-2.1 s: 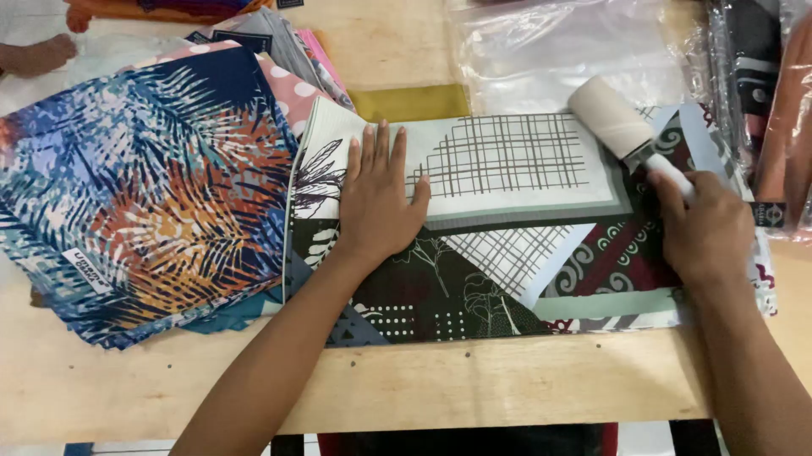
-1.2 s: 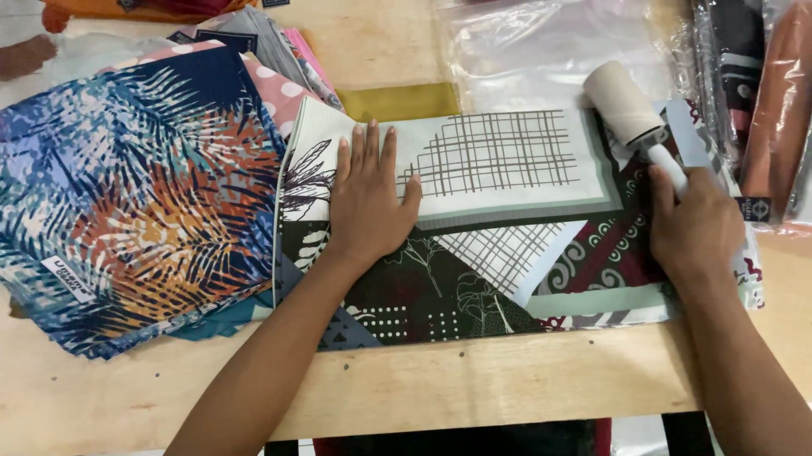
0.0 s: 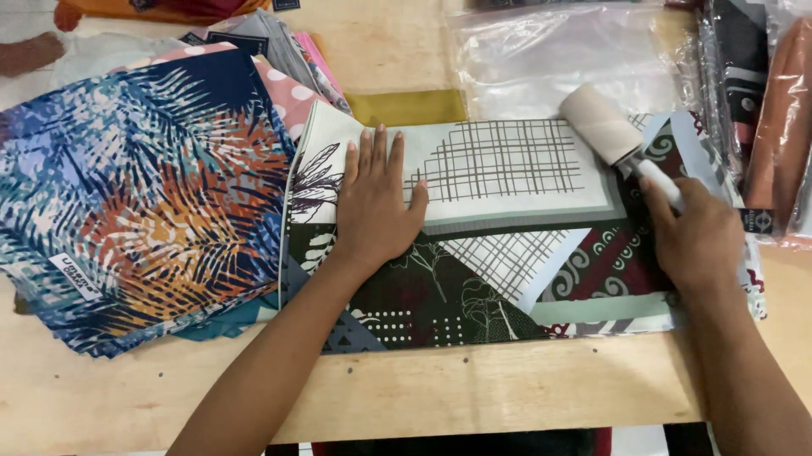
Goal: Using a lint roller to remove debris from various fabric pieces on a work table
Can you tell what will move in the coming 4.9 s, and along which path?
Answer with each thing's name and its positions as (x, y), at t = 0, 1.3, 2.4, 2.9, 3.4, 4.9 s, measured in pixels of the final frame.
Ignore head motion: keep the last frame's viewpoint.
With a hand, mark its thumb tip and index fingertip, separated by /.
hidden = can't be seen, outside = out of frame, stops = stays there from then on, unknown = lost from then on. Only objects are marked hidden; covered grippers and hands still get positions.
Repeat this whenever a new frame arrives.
lint roller: (618, 143) (573, 169) (770, 325) (809, 329) (526, 317) (337, 276)
left hand: (423, 183)/(399, 134) (424, 182)/(398, 135) (421, 183)/(398, 135) (422, 181)/(398, 135) (582, 388)/(570, 371) (334, 328)/(306, 343)
right hand: (647, 183)/(670, 198) (603, 210)/(634, 212) (775, 403)/(806, 385) outside (585, 395)/(586, 336) (594, 297)/(622, 244)

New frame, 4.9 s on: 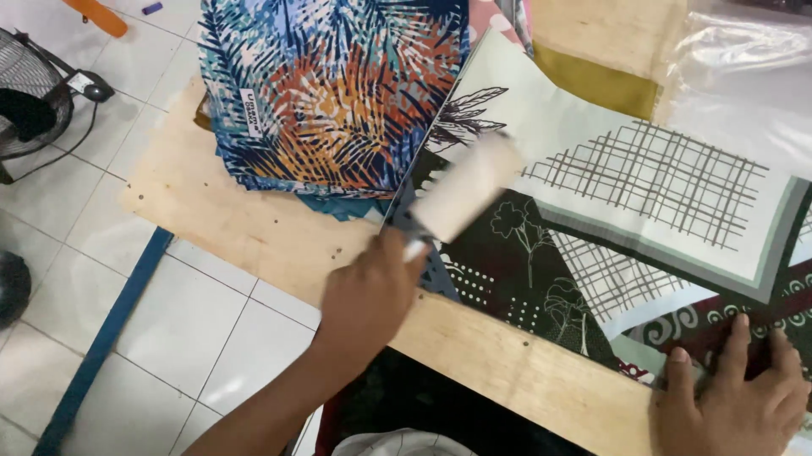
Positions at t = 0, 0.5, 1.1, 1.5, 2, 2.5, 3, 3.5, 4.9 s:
lint roller: (447, 209) (409, 135) (443, 106) (392, 96) (450, 176) (497, 219) (439, 179) (385, 171) (405, 171)
left hand: (423, 252)/(395, 252) (403, 188)/(371, 199) (431, 168)/(398, 170) (385, 150)/(349, 144) (429, 220)/(402, 218) (475, 261)/(447, 253) (425, 233)/(396, 233) (379, 225)/(347, 233) (396, 227)/(361, 231)

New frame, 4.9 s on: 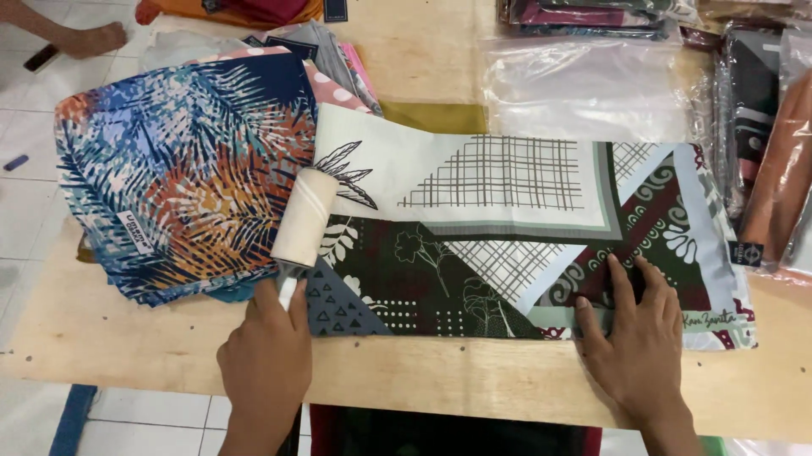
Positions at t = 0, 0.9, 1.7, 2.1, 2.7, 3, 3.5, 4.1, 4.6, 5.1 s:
lint roller: (299, 238) (436, 282) (613, 151) (558, 176) (572, 168) (557, 181) (563, 174) (580, 293) (671, 329) (728, 360)
left hand: (307, 290)/(275, 306) (429, 329)/(411, 325) (481, 202)/(498, 161) (460, 191)/(462, 151) (460, 197)/(447, 152) stops
right hand: (584, 303)/(610, 257) (587, 306)/(632, 259) (618, 193)/(618, 189) (578, 206)/(590, 196) (585, 201)/(605, 195) (579, 211)/(592, 200) (586, 205)/(602, 193) (602, 358)/(615, 329) (678, 398)/(700, 369) (741, 421)/(762, 404)

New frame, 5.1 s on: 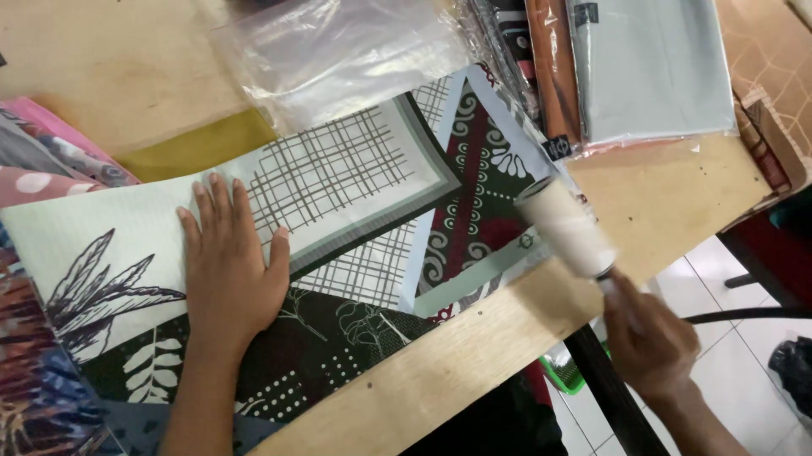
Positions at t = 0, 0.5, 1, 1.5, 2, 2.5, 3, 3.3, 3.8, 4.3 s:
lint roller: (584, 250) (633, 230) (628, 232) (601, 227) (608, 219) (603, 223) (481, 199) (478, 154) (478, 155) (462, 159)
right hand: (614, 296)/(620, 275) (658, 280)/(666, 256) (649, 272)/(659, 254) (627, 270)/(636, 253) (632, 261)/(642, 244) (626, 263)/(635, 246) (519, 256)/(518, 217) (522, 197)/(516, 159) (522, 191)/(518, 163) (514, 191)/(509, 162)

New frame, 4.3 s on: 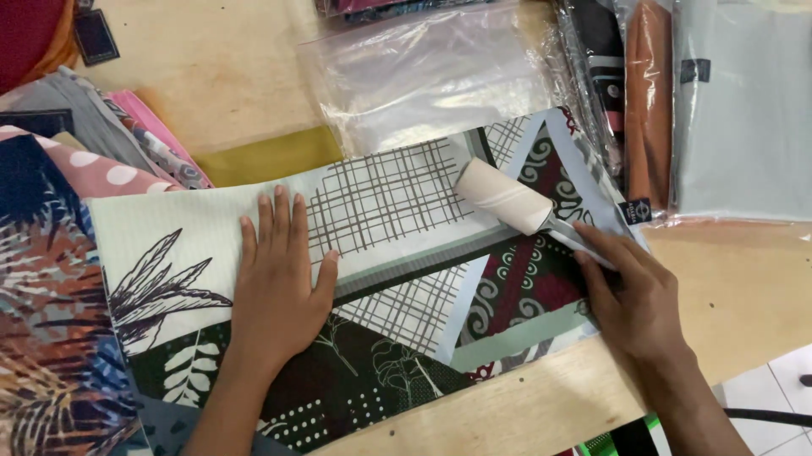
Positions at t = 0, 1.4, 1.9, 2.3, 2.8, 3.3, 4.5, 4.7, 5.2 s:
lint roller: (528, 212) (518, 194) (505, 216) (504, 219) (581, 166) (648, 143) (575, 180) (504, 209) (591, 205)
left hand: (333, 254)/(299, 197) (328, 259)/(292, 205) (309, 263)/(289, 229) (313, 296)/(336, 287) (345, 282)/(334, 218) stops
right hand: (580, 257)/(580, 225) (577, 246)/(588, 233) (583, 261)/(582, 248) (567, 268)/(572, 252) (602, 249)/(613, 252) (654, 234)/(642, 247) (604, 245)/(606, 253) (563, 274)/(569, 246) (637, 288)/(636, 312)

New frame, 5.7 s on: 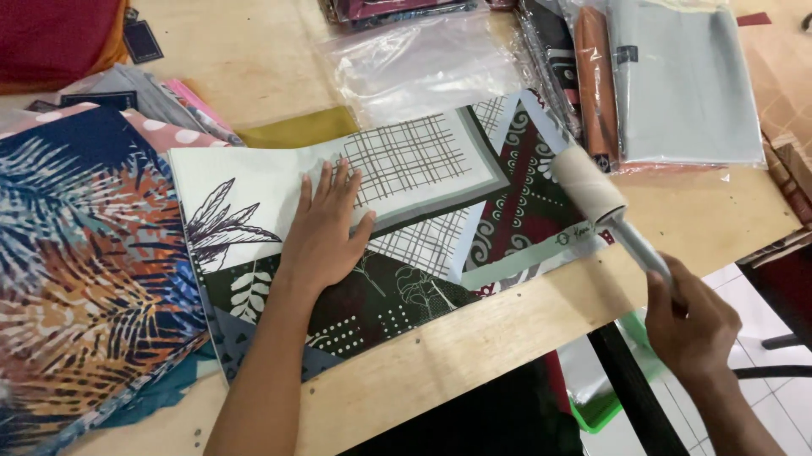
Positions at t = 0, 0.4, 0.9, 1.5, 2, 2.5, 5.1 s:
lint roller: (606, 210) (569, 267) (591, 267) (652, 186) (413, 62) (426, 83) (429, 96)
left hand: (373, 212)/(359, 170) (372, 211)/(360, 168) (371, 214)/(359, 171) (373, 213)/(357, 168) (373, 210)/(357, 166) (268, 161)/(265, 132) (327, 373)/(316, 340)
right hand: (660, 272)/(658, 257) (612, 333)/(624, 310) (656, 320)/(643, 309) (719, 250)/(688, 267) (497, 66)/(496, 70) (494, 84)/(491, 66) unknown

